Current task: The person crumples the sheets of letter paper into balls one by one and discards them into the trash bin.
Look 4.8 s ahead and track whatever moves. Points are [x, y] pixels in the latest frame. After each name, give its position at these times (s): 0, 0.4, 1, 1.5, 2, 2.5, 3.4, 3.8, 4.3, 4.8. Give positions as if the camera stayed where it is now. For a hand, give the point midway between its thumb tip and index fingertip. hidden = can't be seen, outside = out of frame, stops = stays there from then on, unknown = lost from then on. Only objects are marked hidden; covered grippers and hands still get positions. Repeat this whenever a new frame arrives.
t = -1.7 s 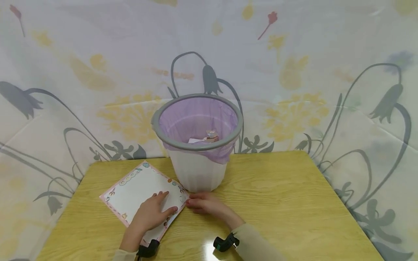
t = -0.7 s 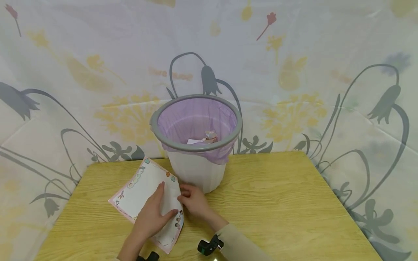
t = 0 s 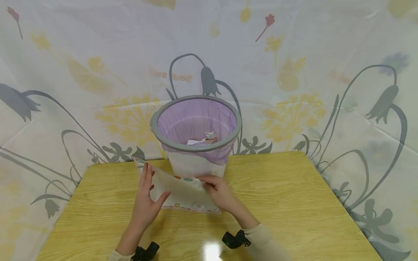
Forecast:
white letter paper with pink decorated border: [180, 191] [187, 187] [197, 189] [199, 192] [201, 192] [201, 195] [203, 200] [205, 199] [208, 200] [207, 196]
left hand: [162, 178] [154, 173] [191, 199] [204, 200] [198, 189] [201, 185] [202, 185] [203, 194] [198, 196] [202, 195]
right hand: [201, 181] [220, 174] [214, 185] [208, 191] [209, 190] [210, 189] [214, 187] [225, 184] [229, 189] [221, 197]

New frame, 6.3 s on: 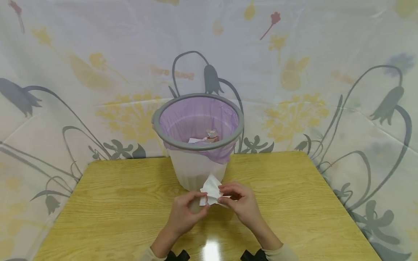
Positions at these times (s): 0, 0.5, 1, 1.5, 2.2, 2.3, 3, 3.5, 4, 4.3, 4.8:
white letter paper with pink decorated border: [212, 193] [217, 194] [216, 196] [214, 196] [211, 203] [211, 203] [215, 200] [211, 196] [212, 201] [213, 200] [215, 196]
left hand: [210, 201] [210, 201] [208, 199] [210, 195] [209, 198] [210, 197] [212, 194] [210, 192] [210, 190] [211, 191] [221, 201]
right hand: [220, 195] [219, 191] [218, 192] [217, 198] [214, 200] [214, 200] [217, 200] [215, 200] [214, 203] [218, 197] [224, 190]

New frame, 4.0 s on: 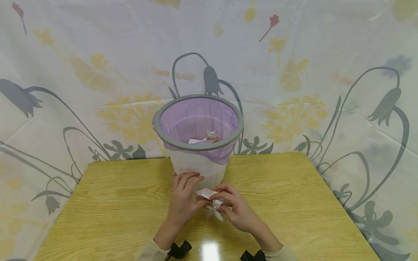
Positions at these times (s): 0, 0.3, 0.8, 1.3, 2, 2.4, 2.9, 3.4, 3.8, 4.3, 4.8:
left hand: [210, 190] [211, 191] [220, 202] [211, 198] [209, 201] [210, 204] [214, 206] [214, 204] [211, 194] [213, 195] [214, 198]
right hand: [214, 203] [218, 198] [223, 190] [218, 195] [219, 193] [216, 194] [218, 198] [224, 196] [230, 196] [228, 201] [226, 202]

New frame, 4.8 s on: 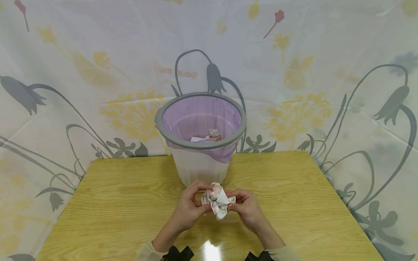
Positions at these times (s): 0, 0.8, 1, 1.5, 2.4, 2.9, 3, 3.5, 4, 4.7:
white letter paper with pink decorated border: [218, 200] [221, 201] [221, 201] [221, 198] [218, 194] [218, 195] [219, 195] [221, 198] [219, 198] [216, 190]
left hand: [217, 197] [216, 201] [218, 200] [223, 200] [218, 192] [215, 189] [216, 190] [217, 191] [217, 191] [213, 185]
right hand: [228, 201] [222, 197] [224, 199] [224, 195] [222, 191] [224, 195] [224, 193] [224, 199] [221, 197] [219, 193]

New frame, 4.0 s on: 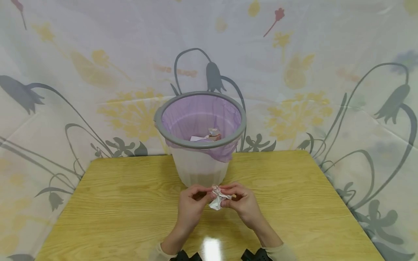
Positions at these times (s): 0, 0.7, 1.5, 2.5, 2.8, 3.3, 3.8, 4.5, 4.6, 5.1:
white letter paper with pink decorated border: [219, 197] [216, 190] [216, 188] [223, 183] [229, 182] [237, 179] [253, 165] [271, 130] [272, 126] [260, 108]
left hand: [217, 191] [213, 185] [216, 185] [196, 172] [175, 156] [166, 133] [170, 129] stops
right hand: [221, 196] [219, 192] [218, 192] [227, 184] [234, 183] [242, 180] [259, 166] [279, 130] [279, 125] [268, 103]

